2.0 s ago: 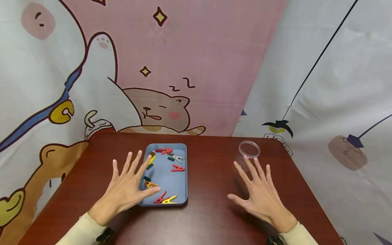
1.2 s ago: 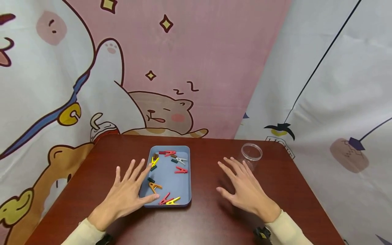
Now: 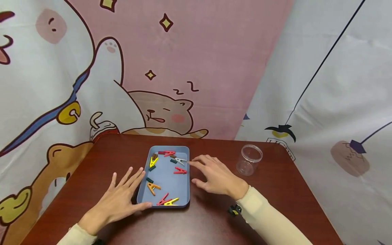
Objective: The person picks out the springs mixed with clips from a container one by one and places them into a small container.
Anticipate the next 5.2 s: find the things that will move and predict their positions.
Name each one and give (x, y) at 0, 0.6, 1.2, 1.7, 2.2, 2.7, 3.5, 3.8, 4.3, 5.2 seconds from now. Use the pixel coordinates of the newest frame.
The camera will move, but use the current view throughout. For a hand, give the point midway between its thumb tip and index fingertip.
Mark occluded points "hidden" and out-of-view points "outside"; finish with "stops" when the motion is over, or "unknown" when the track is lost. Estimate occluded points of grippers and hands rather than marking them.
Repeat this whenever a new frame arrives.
right hand: (194, 172) (185, 171) (177, 170) (172, 170) (164, 171) (159, 174) (155, 181) (154, 183) (155, 185) (161, 184)

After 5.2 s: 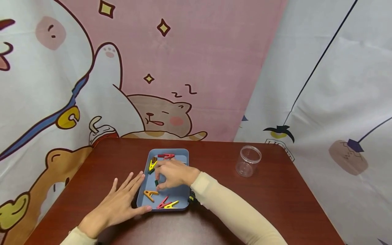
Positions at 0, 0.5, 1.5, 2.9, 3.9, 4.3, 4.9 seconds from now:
dark green spring: (157, 183) (162, 181) (188, 171) (233, 154) (246, 151) stops
right hand: (161, 186) (167, 184) (194, 174) (238, 158) (252, 154) stops

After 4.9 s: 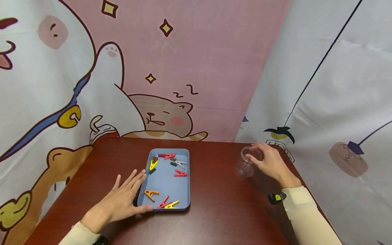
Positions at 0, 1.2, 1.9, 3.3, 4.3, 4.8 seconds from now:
dark green spring: (248, 152) (243, 175) stops
right hand: (253, 154) (247, 152) (215, 153) (169, 152) (158, 158) (158, 161)

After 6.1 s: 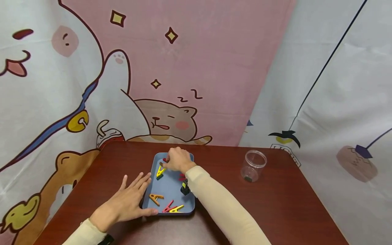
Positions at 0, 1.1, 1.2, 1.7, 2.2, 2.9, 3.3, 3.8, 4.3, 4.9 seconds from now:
brown spring: (165, 161) (174, 160) (176, 160) (178, 162) (184, 163) (192, 165) (201, 163) (212, 160) (225, 154) (242, 151)
right hand: (169, 164) (177, 161) (177, 162) (180, 164) (186, 166) (195, 166) (204, 165) (216, 161) (229, 155) (245, 153)

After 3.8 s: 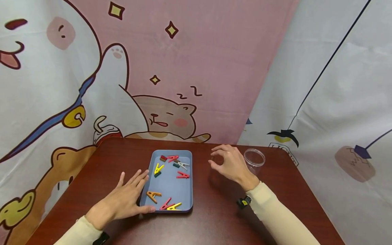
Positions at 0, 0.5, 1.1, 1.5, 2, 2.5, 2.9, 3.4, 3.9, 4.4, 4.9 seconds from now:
brown spring: (211, 158) (224, 153) (241, 150) (247, 151) (251, 153) (251, 153) (251, 153) (249, 176) stops
right hand: (214, 159) (228, 154) (244, 152) (251, 153) (256, 154) (256, 155) (256, 153) (256, 153) (256, 152) (248, 152) (231, 157)

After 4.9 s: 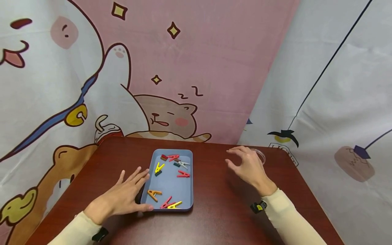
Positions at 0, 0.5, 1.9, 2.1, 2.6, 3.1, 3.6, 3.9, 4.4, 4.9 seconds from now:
right hand: (231, 157) (216, 161) (180, 167) (176, 168) (169, 171) (165, 176) (162, 179) stops

